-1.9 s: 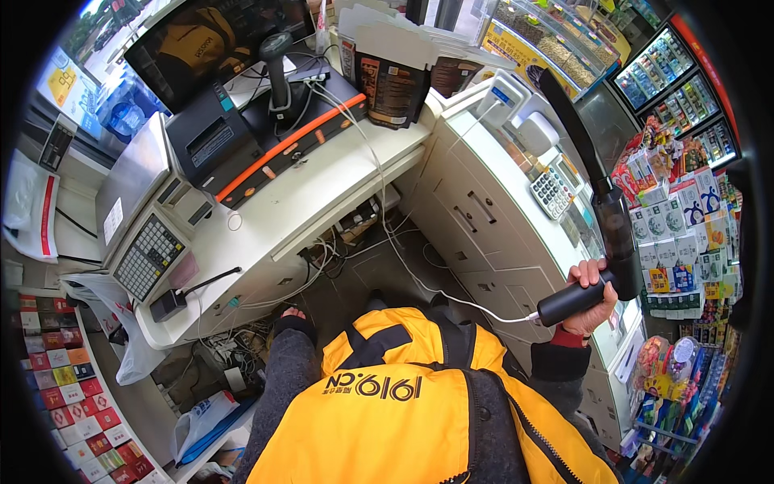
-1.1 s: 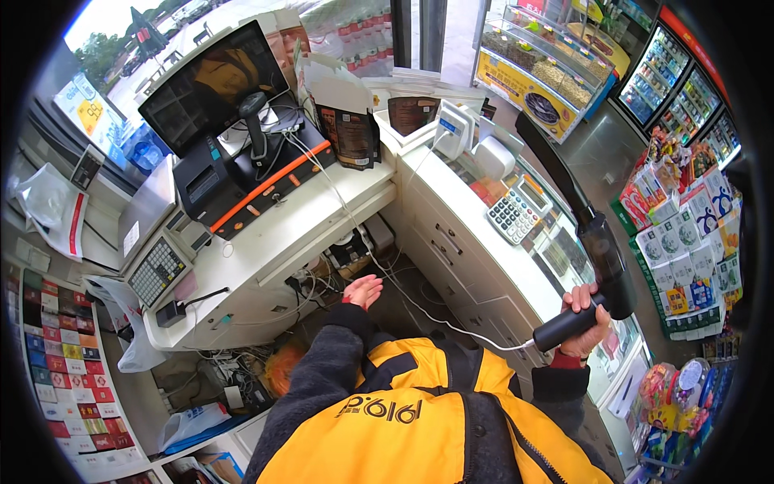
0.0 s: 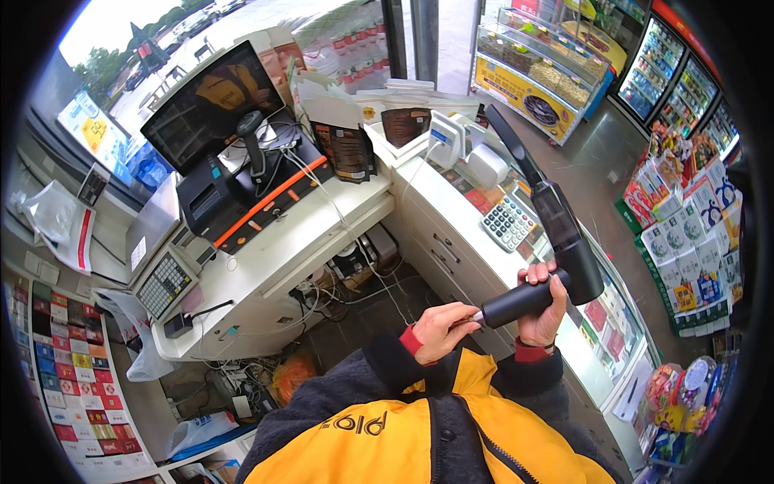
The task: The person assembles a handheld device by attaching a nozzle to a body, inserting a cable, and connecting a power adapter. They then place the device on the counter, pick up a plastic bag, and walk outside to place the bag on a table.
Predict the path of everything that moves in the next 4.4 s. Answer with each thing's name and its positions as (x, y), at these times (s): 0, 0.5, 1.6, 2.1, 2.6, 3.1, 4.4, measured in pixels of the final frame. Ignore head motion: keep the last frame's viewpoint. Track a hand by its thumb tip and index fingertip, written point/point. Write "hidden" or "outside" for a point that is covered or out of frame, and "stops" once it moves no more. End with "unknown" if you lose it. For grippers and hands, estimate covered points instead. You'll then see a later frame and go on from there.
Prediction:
black handheld vacuum cleaner: (562, 232) (569, 232) (547, 215) (535, 209) (529, 212) (515, 215) (309, 142)
white charging cable: (476, 317) (474, 317) (464, 303) (461, 300) (461, 307) (457, 315) (317, 266)
left hand: (475, 324)/(477, 314) (477, 322)/(477, 312) (461, 307)/(466, 311) (454, 304)/(457, 310) (456, 313)/(459, 316) (457, 320)/(458, 314) (202, 232)/(181, 224)
right hand: (555, 279)/(552, 269) (557, 279)/(556, 269) (538, 269)/(539, 257) (527, 266)/(529, 253) (526, 270)/(527, 256) (514, 276)/(514, 259) (316, 180)/(325, 171)

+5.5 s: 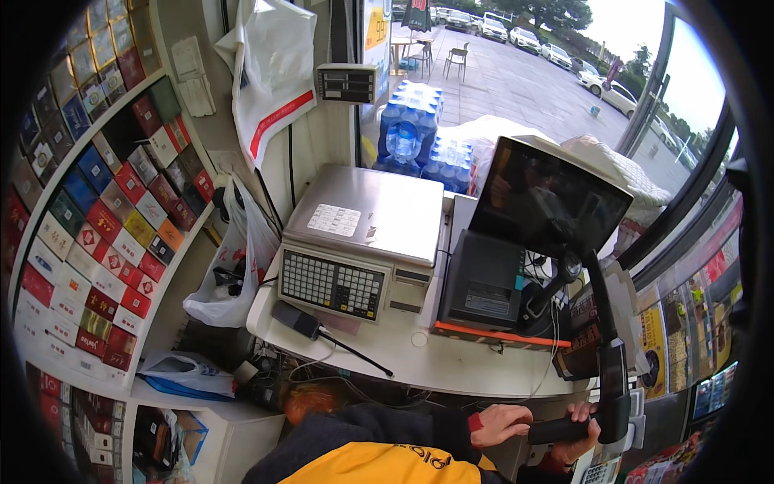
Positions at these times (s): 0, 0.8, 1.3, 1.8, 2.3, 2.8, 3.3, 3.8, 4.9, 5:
black handheld vacuum cleaner: (613, 375) (630, 409) (625, 427) (622, 444) (638, 446) (669, 459) (669, 464) (666, 462) hidden hidden
white charging cable: (526, 432) (549, 456) (543, 464) (547, 473) (556, 477) (590, 479) outside outside outside outside
left hand: (527, 428)/(530, 420) (545, 459)/(545, 452) (536, 465)/(537, 461) (540, 473)/(544, 469) (547, 480)/(554, 474) (583, 476)/(587, 474) (586, 483)/(590, 482) outside outside outside
right hand: (593, 422)/(593, 410) (612, 441)/(610, 437) (604, 455)/(603, 450) (603, 469)/(601, 462) (621, 483)/(617, 460) outside/(651, 463) outside/(653, 469) unknown

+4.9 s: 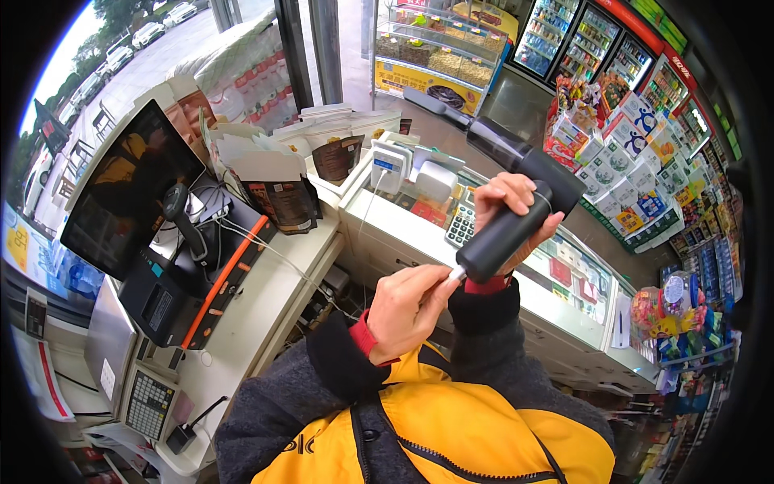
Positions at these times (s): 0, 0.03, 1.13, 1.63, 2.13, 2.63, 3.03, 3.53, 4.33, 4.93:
black handheld vacuum cleaner: (522, 160) (524, 158) (524, 165) (532, 166) (552, 169) (541, 173) (535, 186) (558, 211) (552, 213) (552, 221)
white charging cable: (457, 275) (462, 270) (472, 264) (467, 276) (467, 286) (457, 294) (456, 312) (464, 312) (476, 283) (413, 282)
left hand: (449, 286)/(450, 280) (455, 281)/(452, 275) (467, 274)/(468, 279) (461, 284)/(462, 286) (462, 296)/(462, 290) (458, 302)/(460, 301) (460, 315)/(466, 316) (467, 316)/(471, 312) (475, 288)/(471, 299) (414, 287)/(421, 292)
right hand: (562, 225)/(534, 192) (565, 220)/(538, 189) (567, 209)/(547, 191) (569, 217)/(548, 196) (582, 238)/(561, 209) (571, 245)/(546, 218) (558, 272)/(543, 242) (566, 287)/(551, 256) (547, 200)/(534, 206) (546, 205)/(530, 212)

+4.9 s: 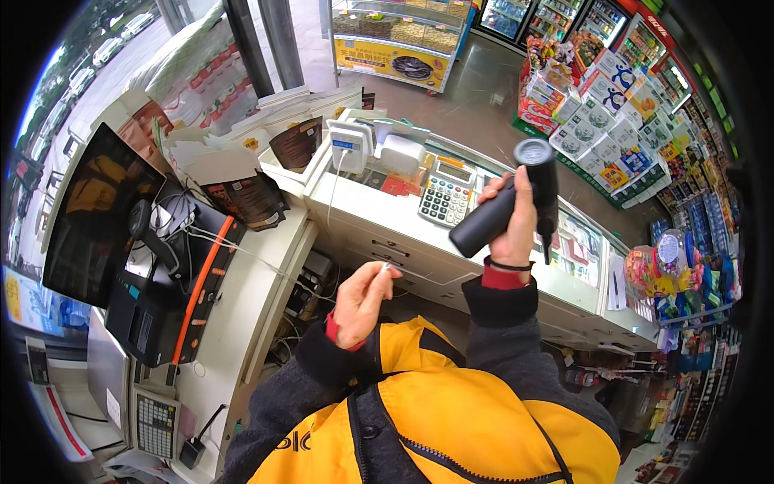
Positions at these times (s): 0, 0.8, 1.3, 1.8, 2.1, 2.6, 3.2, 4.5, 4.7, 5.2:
black handheld vacuum cleaner: (532, 188) (447, 203) (432, 217) (427, 221) (427, 220) (438, 214) (388, 215) (235, 362) (225, 395) (225, 432)
white charging cable: (386, 267) (293, 307) (289, 315) (292, 315) (298, 313) (302, 323) (298, 338) (247, 425) (236, 445) (243, 416)
small black device with long stalk: (192, 451) (192, 451) (192, 451) (192, 451) (192, 451) (192, 451) (192, 451) (194, 450) (197, 445) (208, 453)
left hand: (387, 273)/(396, 277) (300, 301)/(305, 304) (295, 309)/(302, 312) (298, 308)/(304, 309) (307, 310)/(308, 304) (308, 320)/(309, 319) (298, 339)/(296, 333) (207, 444)/(189, 432) (206, 439)/(195, 430) (222, 446)/(215, 437)
right hand: (524, 171)/(507, 180) (394, 238)/(398, 238) (387, 259)/(391, 241) (387, 262)/(391, 246) (391, 259)/(395, 241) (402, 248)/(407, 241) (365, 256)/(370, 248) (261, 409)/(245, 401) (252, 435)/(229, 425) (250, 456)/(235, 447)

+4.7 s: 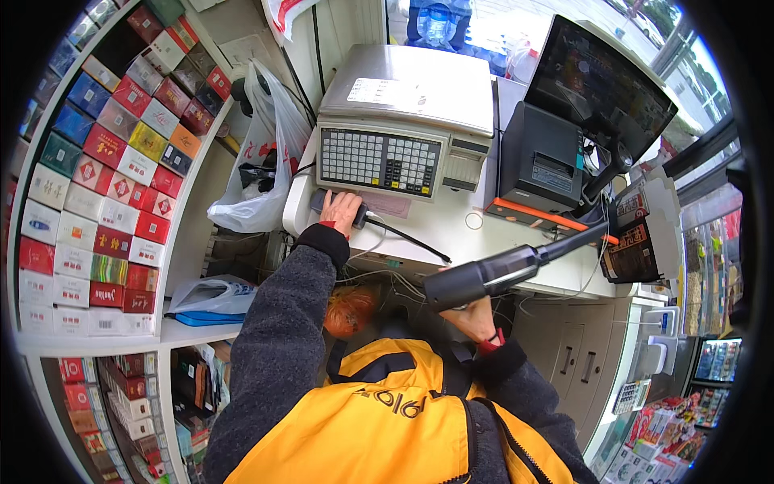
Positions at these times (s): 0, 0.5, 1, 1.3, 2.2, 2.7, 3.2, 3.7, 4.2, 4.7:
black handheld vacuum cleaner: (490, 276) (406, 262) (415, 269) (460, 284) (460, 288) (380, 264) (377, 262) (373, 254) (356, 239) (355, 245)
white charging cable: (409, 287) (451, 290) (465, 295) (488, 302) (499, 301) (504, 271) (462, 308) (437, 295) (454, 279) (452, 281)
small black device with long stalk: (341, 209) (357, 237) (348, 227) (349, 217) (373, 223) stops
left hand: (347, 217)/(358, 202) (364, 249)/(380, 242) (356, 236)/(370, 229) (357, 224)/(371, 216) (452, 325)/(462, 294) (392, 292)/(399, 274) (359, 231)/(384, 239) (353, 220)/(377, 229) (316, 203)/(361, 215) (318, 209)/(356, 218)
right hand: (438, 309)/(442, 279) (383, 297)/(385, 275) (389, 306)/(391, 283) (404, 311)/(412, 287) (425, 333)/(419, 301) (500, 283)/(501, 275) (468, 314)/(464, 310) (447, 303)/(448, 301) (460, 285)/(459, 290) (459, 289)/(458, 293)

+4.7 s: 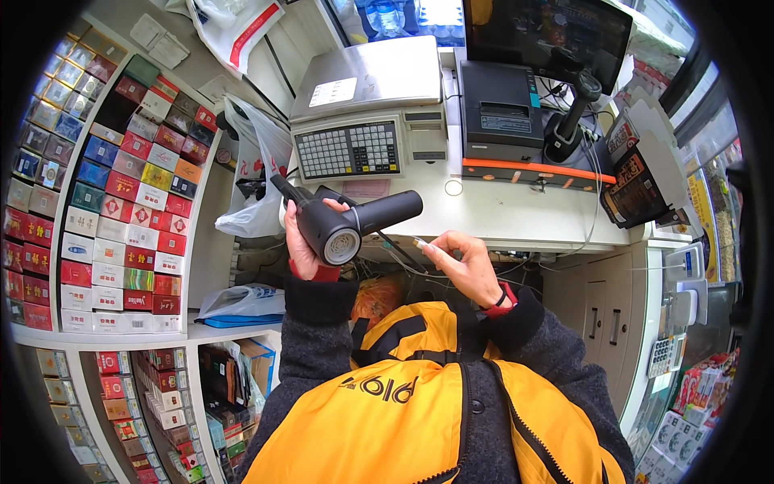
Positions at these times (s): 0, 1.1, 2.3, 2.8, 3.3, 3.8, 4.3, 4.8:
black handheld vacuum cleaner: (327, 225) (333, 238) (333, 235) (340, 239) (317, 221) (308, 245) (320, 244) (325, 249)
white charging cable: (420, 243) (418, 255) (410, 247) (420, 249) (420, 244) (410, 262) (404, 251) (376, 242)
left hand: (289, 200)/(324, 202) (315, 219)/(343, 228) (318, 215)/(342, 220) (323, 225)/(348, 222) (309, 218)/(320, 198) (298, 249)/(316, 216) (281, 217)/(312, 217) (292, 222)/(315, 225)
right hand: (426, 250)/(431, 255) (427, 262)/(429, 261) (415, 258)/(421, 258) (426, 255)/(429, 258) (427, 251)/(428, 255) (420, 268)/(419, 264) (413, 259)/(414, 260) (388, 251)/(392, 246)

